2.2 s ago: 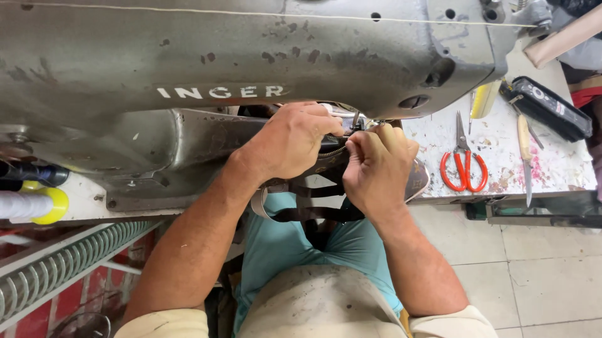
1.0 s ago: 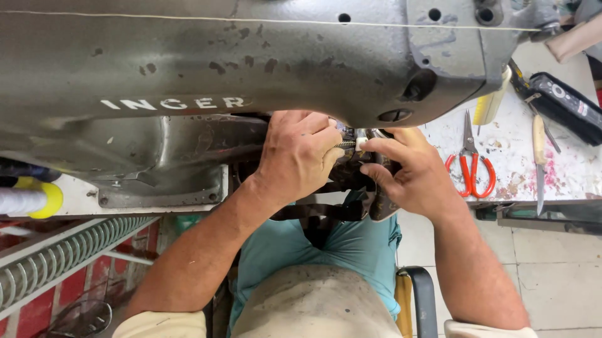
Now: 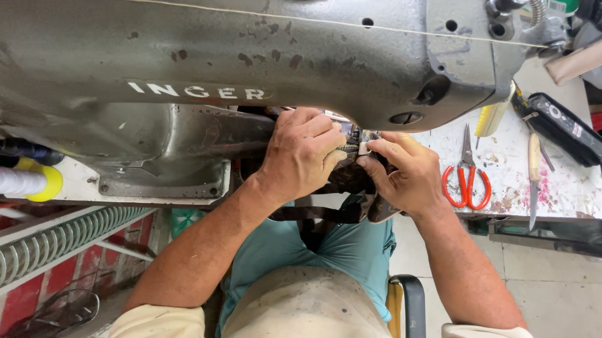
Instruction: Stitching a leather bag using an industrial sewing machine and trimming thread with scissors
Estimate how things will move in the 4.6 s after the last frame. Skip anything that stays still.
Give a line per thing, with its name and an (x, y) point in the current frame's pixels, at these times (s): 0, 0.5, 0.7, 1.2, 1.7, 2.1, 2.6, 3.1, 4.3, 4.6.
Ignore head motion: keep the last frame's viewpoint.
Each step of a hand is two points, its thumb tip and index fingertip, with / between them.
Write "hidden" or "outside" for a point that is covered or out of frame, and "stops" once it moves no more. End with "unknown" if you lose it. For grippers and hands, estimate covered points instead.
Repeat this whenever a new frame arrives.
brown monogram leather bag: (342, 174) (342, 174) (342, 174) (341, 174) (342, 173) (341, 175) (336, 191) (339, 187) (338, 179) (339, 173)
left hand: (345, 152)/(341, 144) (345, 154)/(341, 142) (346, 152)/(344, 141) (348, 149)/(341, 149) (344, 149)/(340, 150) (345, 146)/(341, 147) (344, 146)/(340, 148) (348, 142)/(339, 141) stops
right hand: (362, 157)/(366, 143) (363, 154)/(365, 144) (363, 154)/(366, 143) (363, 153)/(365, 145) (364, 155)/(364, 145) (368, 153)/(367, 142) (361, 150)/(363, 141) (363, 145)/(366, 140) stops

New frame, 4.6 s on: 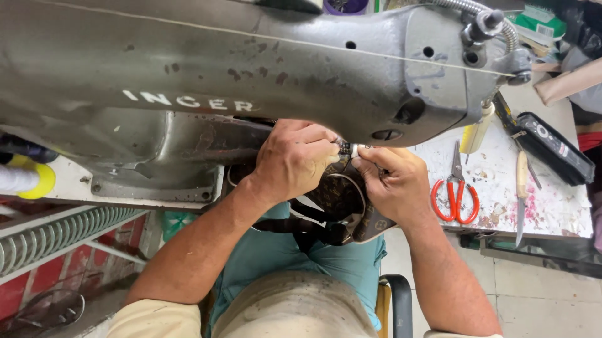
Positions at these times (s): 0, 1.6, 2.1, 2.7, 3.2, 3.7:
right hand: (359, 159)/(357, 150) (357, 148)/(358, 149) (473, 242)/(463, 242) (359, 160)/(363, 147) (364, 161)/(360, 157) (364, 160)/(359, 155)

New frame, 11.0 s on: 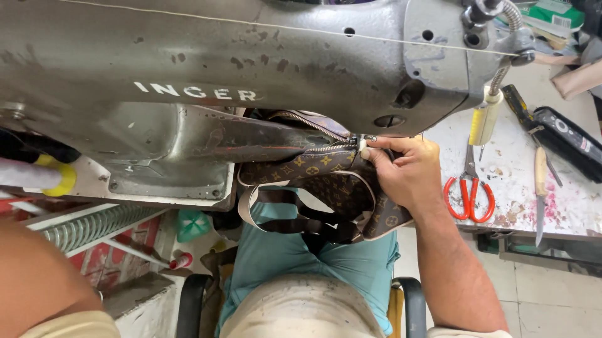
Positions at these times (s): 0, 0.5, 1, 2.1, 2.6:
brown monogram leather bag: (325, 174) (336, 180) (338, 181) (339, 179) (334, 179)
right hand: (369, 149)/(369, 142) (369, 153)/(368, 146) (367, 149)/(366, 145) (341, 144)/(359, 136) (352, 152)/(379, 136)

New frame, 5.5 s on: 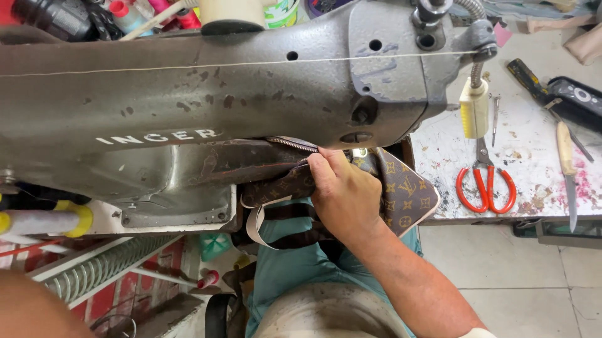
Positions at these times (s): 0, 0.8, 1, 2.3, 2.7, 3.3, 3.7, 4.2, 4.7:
left hand: (92, 248)/(93, 237) (322, 159)/(322, 159) (321, 159)/(322, 159) (319, 161)/(331, 159) unknown
right hand: (327, 172)/(315, 162) (367, 165)/(361, 151) (369, 164)/(362, 149) (353, 156)/(354, 145) (354, 158)/(353, 148) (353, 159)/(353, 147) (355, 160)/(356, 151) stops

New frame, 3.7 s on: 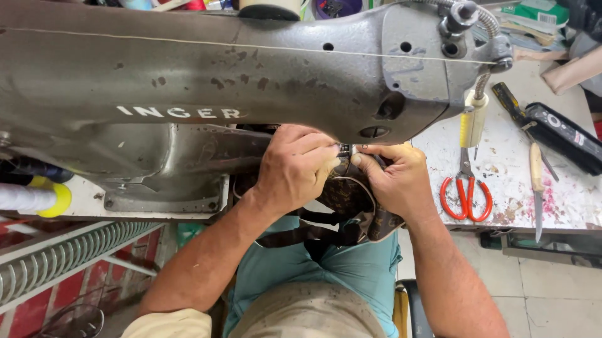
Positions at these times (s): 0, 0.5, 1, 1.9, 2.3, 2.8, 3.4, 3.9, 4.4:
left hand: (339, 157)/(338, 155) (342, 155)/(336, 157) (337, 156)/(335, 157) (334, 149)/(332, 153) (334, 148)/(332, 151) stops
right hand: (356, 159)/(358, 151) (355, 159)/(356, 150) (357, 159)/(357, 152) (359, 151)/(356, 152) (358, 148)/(356, 150) (358, 144)/(354, 143) (356, 151)/(345, 141) (344, 155)/(342, 145) (347, 157)/(346, 146)

